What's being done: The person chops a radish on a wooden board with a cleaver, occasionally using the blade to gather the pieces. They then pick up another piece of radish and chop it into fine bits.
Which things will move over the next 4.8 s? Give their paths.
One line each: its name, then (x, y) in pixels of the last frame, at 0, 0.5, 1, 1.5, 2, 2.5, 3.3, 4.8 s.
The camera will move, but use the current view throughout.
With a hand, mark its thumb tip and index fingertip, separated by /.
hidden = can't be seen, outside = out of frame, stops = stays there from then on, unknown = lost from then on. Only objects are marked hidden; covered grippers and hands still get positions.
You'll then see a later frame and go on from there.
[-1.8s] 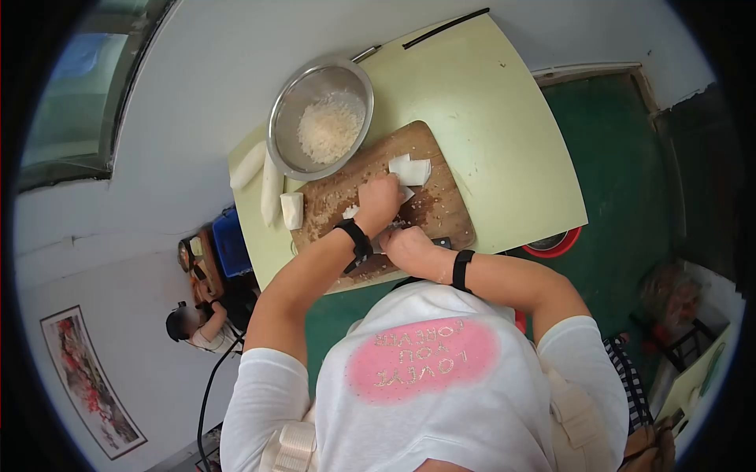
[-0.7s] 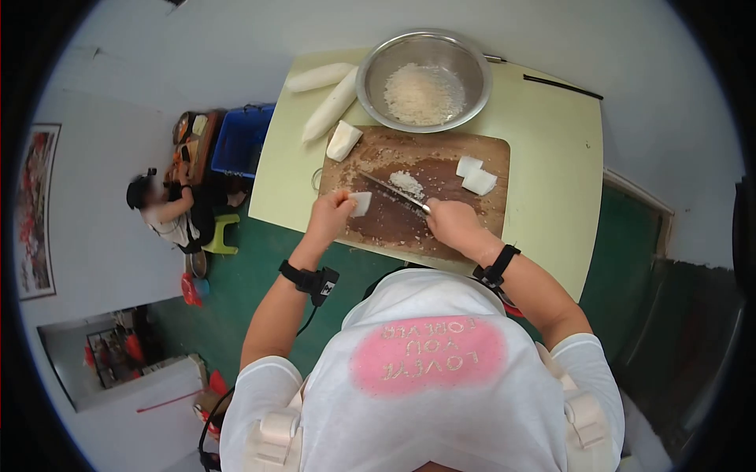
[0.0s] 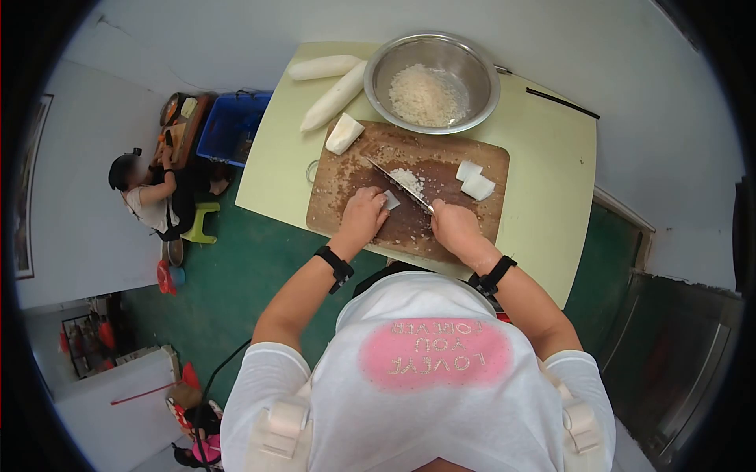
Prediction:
steel cleaver with black handle: (403, 189) (388, 196) (387, 193) (383, 192) stops
right hand: (438, 216)/(441, 216) (424, 225)/(426, 224) (419, 224)/(421, 220) (417, 223)/(418, 220) (414, 220)/(414, 219) (415, 221)/(418, 219) (417, 225)/(419, 222) (406, 223)/(410, 218)

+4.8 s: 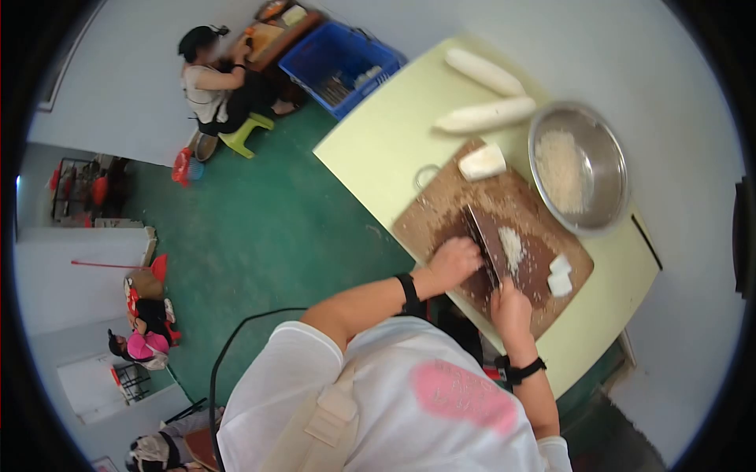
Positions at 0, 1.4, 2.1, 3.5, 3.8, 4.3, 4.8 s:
steel cleaver with black handle: (487, 248) (533, 246) (530, 258) (493, 246) (489, 243) (489, 237) (494, 241)
thin white radish slice: hidden (486, 245) (493, 265) (488, 261) (488, 261) (486, 263) (485, 267)
left hand: (474, 268)/(476, 264) (490, 234)/(497, 238) (483, 268)/(496, 261) (480, 263)/(483, 257) (482, 264)/(484, 259) (480, 266)/(482, 259) (479, 271)/(484, 265)
right hand: (496, 289)/(501, 287) (537, 282)/(535, 284) (531, 299)/(530, 300) (508, 284)/(511, 283) (505, 281)/(507, 280) (503, 281)/(504, 279) (507, 284)/(510, 283)

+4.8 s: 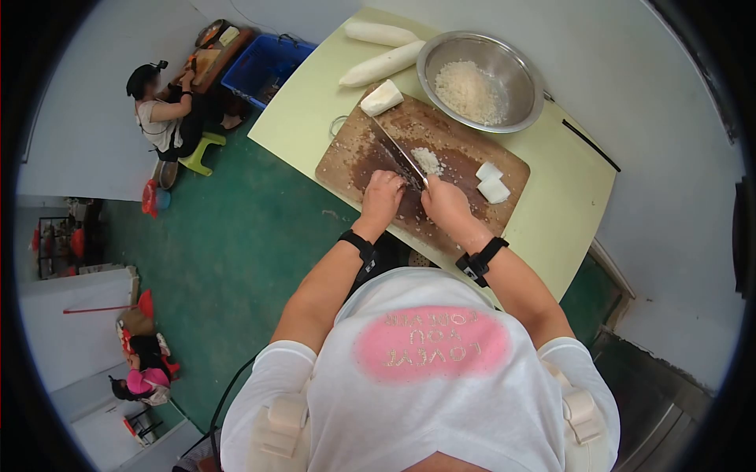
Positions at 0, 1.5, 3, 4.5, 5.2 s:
steel cleaver with black handle: (399, 153) (393, 159) (397, 158) (386, 165) (386, 166)
left hand: (400, 191)/(402, 183) (396, 191)/(394, 184) (395, 193)/(393, 185) (394, 196)/(392, 192) (393, 200)/(391, 198)
right hand: (427, 191)/(430, 191) (418, 194)/(424, 192) (424, 194)/(427, 193) (412, 198)/(419, 193) (412, 201)/(417, 197)

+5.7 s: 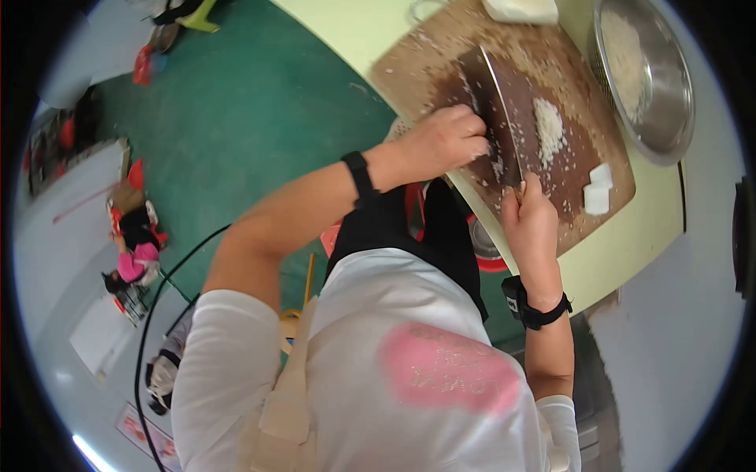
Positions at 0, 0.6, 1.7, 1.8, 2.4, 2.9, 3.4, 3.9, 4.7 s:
steel cleaver with black handle: (499, 120) (524, 126) (566, 182) (565, 174) (546, 160) (541, 152) (539, 164) (526, 144) (543, 153)
left hand: (473, 155)/(477, 149) (471, 156)/(479, 150) (510, 154)/(527, 149) (513, 155)/(521, 146) (514, 147)/(512, 136) (512, 147)/(510, 137) (506, 150)/(505, 140) (490, 124)/(486, 116) (483, 115)/(481, 111)
right hand: (511, 188)/(519, 179) (524, 198)/(532, 189) (551, 231)/(556, 226) (549, 224)/(553, 219) (537, 206)/(541, 196) (531, 198)/(531, 186) (524, 202)/(518, 200) (518, 192)/(515, 186) (540, 201)/(541, 188)

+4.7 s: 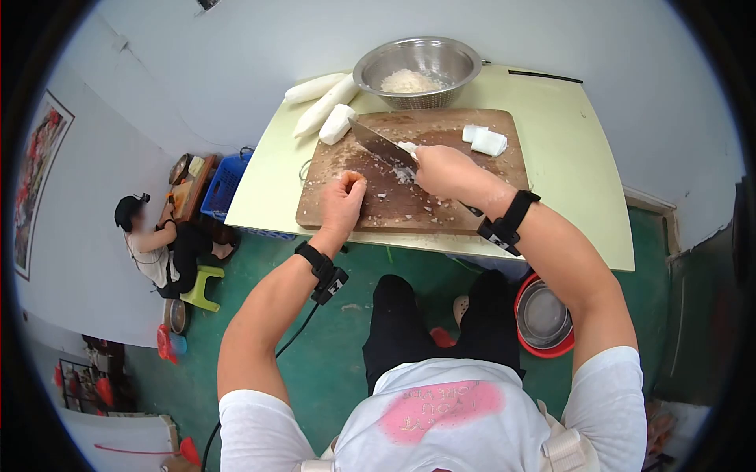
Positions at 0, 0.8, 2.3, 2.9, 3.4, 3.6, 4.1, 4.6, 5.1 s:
steel cleaver with black handle: (385, 147) (392, 140) (432, 117) (450, 124) (407, 133) (407, 139) (425, 133) (406, 146) (414, 145)
left hand: (360, 182)/(361, 184) (384, 193)/(379, 190) (407, 200)/(397, 194) (421, 160)/(416, 155) (397, 171)/(395, 166) (395, 170)/(393, 165) (408, 162)/(408, 161) (399, 178)/(398, 172) (400, 179)/(397, 174)
right hand: (428, 171)/(426, 169) (434, 171)/(434, 169) (473, 150)/(473, 156) (491, 165)/(487, 169) (451, 161)/(447, 158) (449, 165)/(445, 163) (464, 161)/(465, 161) (451, 170)/(448, 169) (458, 167)/(454, 167)

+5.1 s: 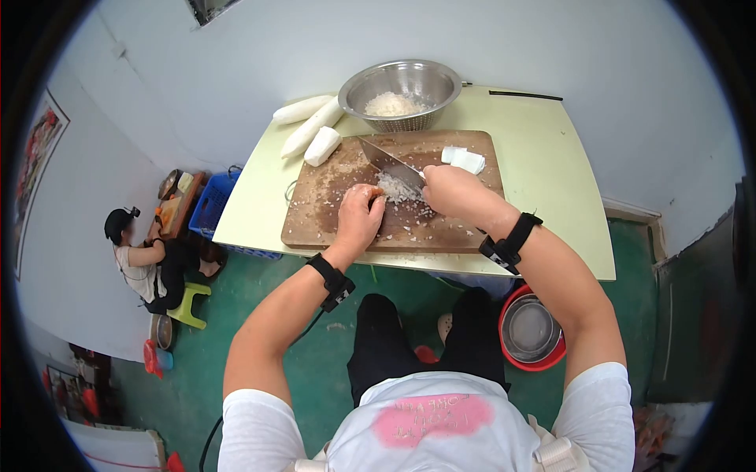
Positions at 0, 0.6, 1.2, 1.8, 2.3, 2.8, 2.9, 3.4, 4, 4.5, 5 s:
steel cleaver with black handle: (393, 166) (380, 169) (397, 154) (391, 166) (413, 143) (425, 162) (419, 158) (404, 153) (423, 136) (476, 166) (494, 165)
left hand: (380, 200)/(378, 194) (370, 195)/(366, 189) (374, 198)/(369, 192) (374, 197)/(370, 191) (432, 220)/(424, 168) (409, 207)/(391, 164) unknown
right hand: (435, 187)/(432, 187) (420, 191)/(422, 191) (436, 181)/(437, 183) (430, 186)/(432, 188) (434, 179)/(430, 185) (446, 187)/(441, 192) (441, 189)/(434, 195) (439, 176)/(434, 188) (438, 159)/(434, 167) (481, 201)/(478, 203) (492, 199)/(488, 202)

